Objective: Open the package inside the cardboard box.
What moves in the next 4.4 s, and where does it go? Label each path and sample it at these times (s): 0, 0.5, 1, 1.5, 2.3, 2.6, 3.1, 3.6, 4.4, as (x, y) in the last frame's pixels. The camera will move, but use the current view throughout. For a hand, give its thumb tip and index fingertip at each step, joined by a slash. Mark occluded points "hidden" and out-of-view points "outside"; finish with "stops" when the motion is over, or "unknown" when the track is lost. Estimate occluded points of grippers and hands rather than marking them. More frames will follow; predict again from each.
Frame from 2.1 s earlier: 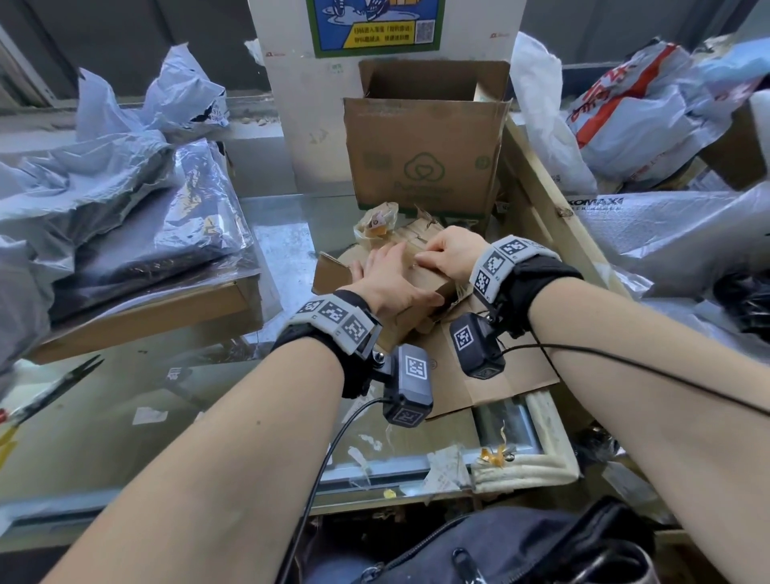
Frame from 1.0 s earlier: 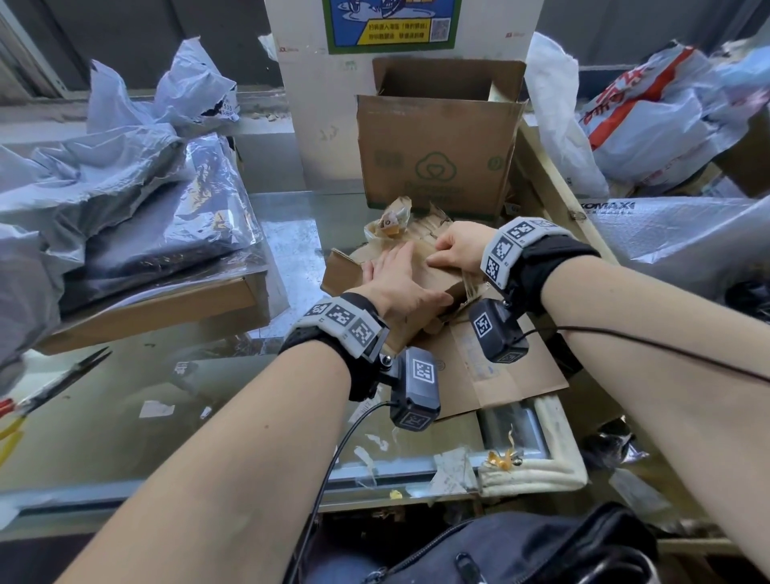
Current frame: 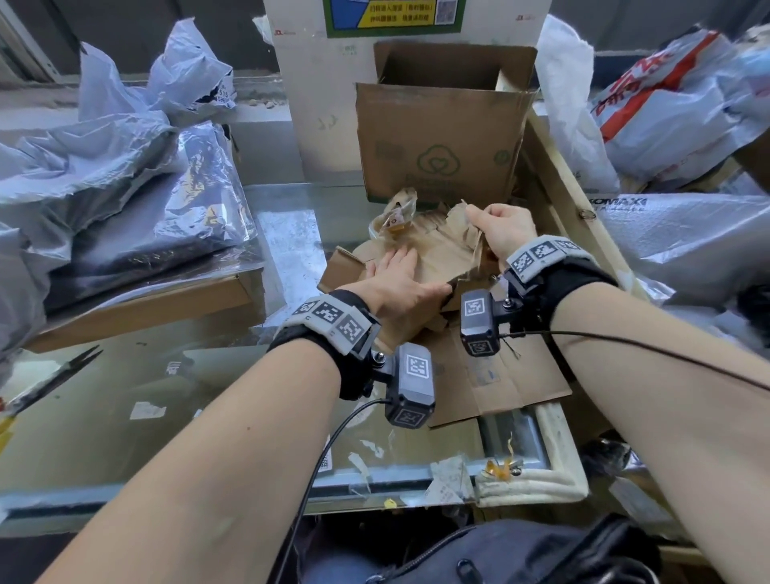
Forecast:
small torn cardboard box: (415, 263) (425, 262) (425, 265) (432, 261) (440, 252) (446, 245) (434, 221) (414, 212) (410, 213)
left hand: (447, 284)/(411, 247) (446, 304)/(421, 245) (435, 303)/(416, 243) (422, 273)/(431, 233) (459, 258)/(464, 263) (499, 204)/(460, 225) (454, 181)/(446, 192) (420, 168)/(414, 181) (418, 182)/(416, 202)
right hand: (464, 208)/(481, 232) (486, 203)/(471, 216) (534, 224)/(513, 256) (459, 277)/(472, 284) (470, 243)/(474, 251) (457, 250)/(460, 250) (449, 229)/(470, 238) (451, 227)/(465, 231) (469, 221)/(437, 204)

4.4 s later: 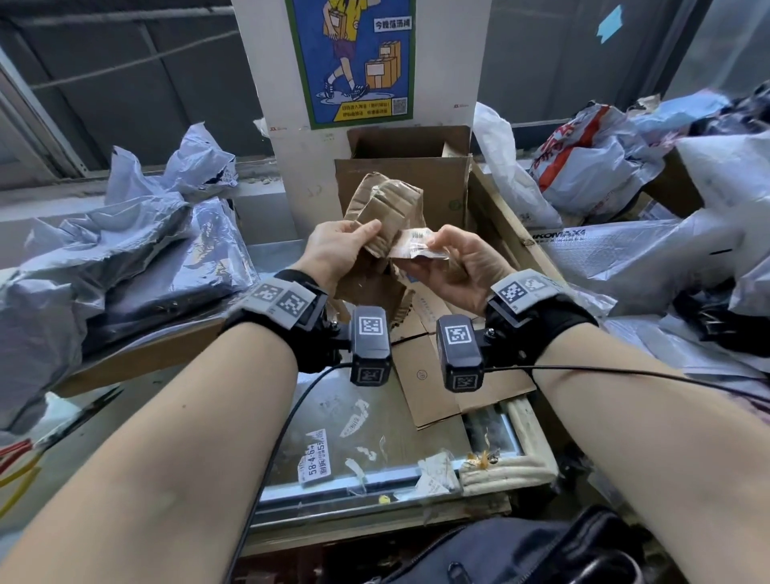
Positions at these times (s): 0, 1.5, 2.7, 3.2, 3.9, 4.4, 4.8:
small torn cardboard box: (379, 247) (385, 243) (404, 281) (406, 288) (394, 261) (389, 268) (382, 272)
left hand: (383, 224)/(383, 239) (376, 251)/(379, 248) (400, 298)/(398, 281) (402, 284)/(403, 239) (428, 292)/(391, 230) (418, 268)/(404, 228) (414, 276)/(403, 241)
right hand: (422, 247)/(399, 239) (468, 259)/(488, 219) (447, 282)/(463, 265) (435, 276)/(453, 289) (443, 237)/(446, 240) (442, 241)/(445, 251) (438, 252)/(440, 258)

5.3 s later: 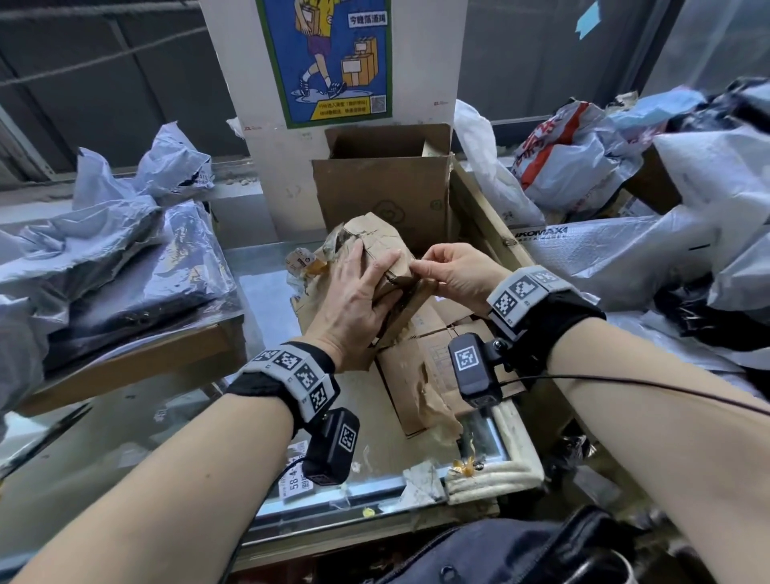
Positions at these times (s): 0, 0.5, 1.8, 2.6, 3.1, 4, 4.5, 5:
small torn cardboard box: (367, 277) (369, 274) (358, 264) (358, 269) (368, 268) (381, 285) (393, 287) (387, 280)
left hand: (397, 289)/(394, 252) (396, 282)/(400, 257) (411, 278)/(406, 231) (371, 278)/(357, 235) (367, 272)/(353, 229) (368, 272)/(367, 234) (351, 302)/(329, 267) (334, 258)/(318, 263)
right hand: (409, 266)/(420, 272) (434, 249)/(438, 259) (411, 247)/(418, 268) (434, 235)/(430, 241) (462, 255)/(454, 225) (422, 248)/(427, 254) (453, 244)/(454, 265) (450, 249)/(461, 237)

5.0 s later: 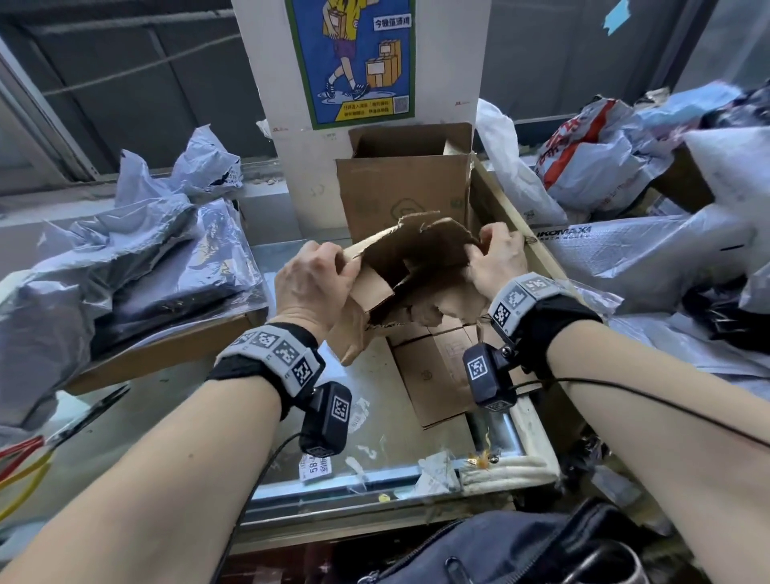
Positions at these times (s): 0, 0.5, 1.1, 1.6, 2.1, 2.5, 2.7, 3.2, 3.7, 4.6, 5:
small torn cardboard box: (407, 275) (393, 254) (382, 275) (383, 277) (392, 278) (395, 274) (405, 269) (411, 246) (392, 220) (426, 275) (421, 287)
left hand: (356, 252)/(340, 257) (363, 225)/(333, 224) (366, 293)/(367, 272) (364, 292)/(354, 278) (373, 254)/(373, 242) (356, 251)/(371, 209) (379, 238)/(351, 196) (384, 257)/(375, 258) (356, 248)/(356, 249) (378, 252)/(380, 235) (368, 246)/(365, 229)
right hand: (468, 246)/(480, 234) (375, 272)/(377, 247) (382, 282)/(377, 279) (380, 267)/(392, 288) (384, 255)/(402, 287) (394, 290)/(397, 255) (416, 264)/(422, 249) (397, 225)/(420, 199) (462, 194)/(502, 189) (464, 251)/(463, 252) (466, 259)/(470, 249)

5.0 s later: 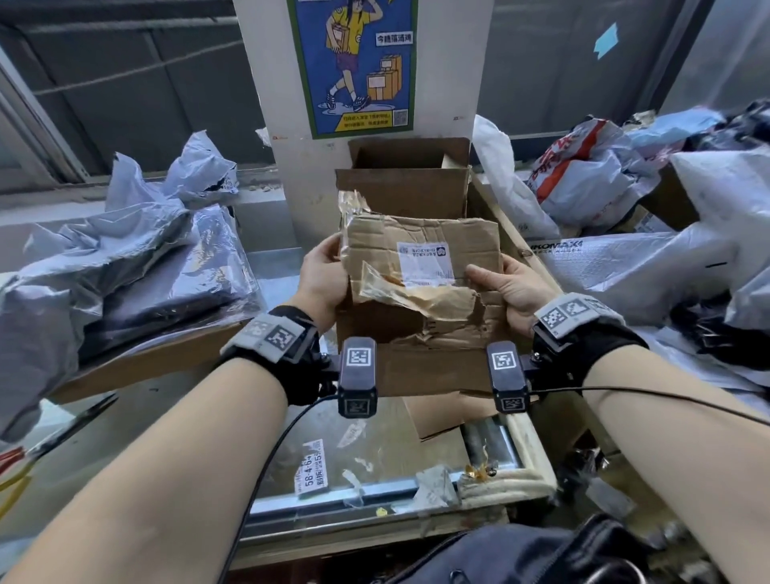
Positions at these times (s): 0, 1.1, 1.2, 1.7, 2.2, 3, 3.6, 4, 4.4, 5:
small torn cardboard box: (421, 299) (432, 323) (430, 323) (431, 318) (430, 321) (434, 323) (422, 323) stops
left hand: (369, 257)/(366, 240) (421, 325)/(420, 298) (424, 337)/(414, 310) (435, 354)/(415, 315) (428, 320)/(418, 307) (382, 325)/(399, 285) (340, 309)/(299, 290) (364, 322)/(349, 308) (375, 316)/(346, 302) (379, 320)/(370, 312)
right hand: (465, 271)/(469, 262) (418, 339)/(431, 310) (423, 335)/(431, 312) (429, 347)/(435, 312) (428, 344)/(434, 312) (436, 340)/(447, 312) (425, 349)/(426, 317) (420, 355)/(429, 325) (421, 357)/(428, 321) (423, 361)/(427, 319)

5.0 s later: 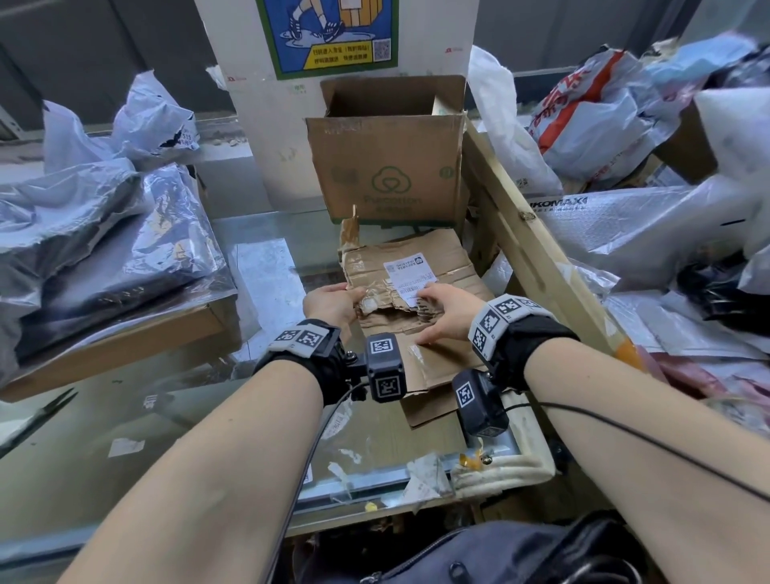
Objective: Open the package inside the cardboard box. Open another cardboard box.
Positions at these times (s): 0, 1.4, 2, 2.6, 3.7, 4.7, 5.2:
small torn cardboard box: (411, 307) (379, 313) stops
brown cardboard box with green logo: (390, 157) (384, 156) (339, 72) (352, 107) (306, 197) (288, 187) (263, 147)
left hand: (364, 296)/(353, 288) (269, 239)/(269, 243) (208, 81)/(261, 144) (322, 178)/(253, 62) (255, 92)/(259, 101) (268, 175)/(249, 160) (202, 42)/(173, 43)
right hand: (413, 341)/(417, 293) (394, 178)/(390, 185) (383, 43)/(405, 61) (416, 103)/(476, 119) (324, 105)/(316, 115) (313, 184)/(325, 173) (269, 98)/(305, 98)

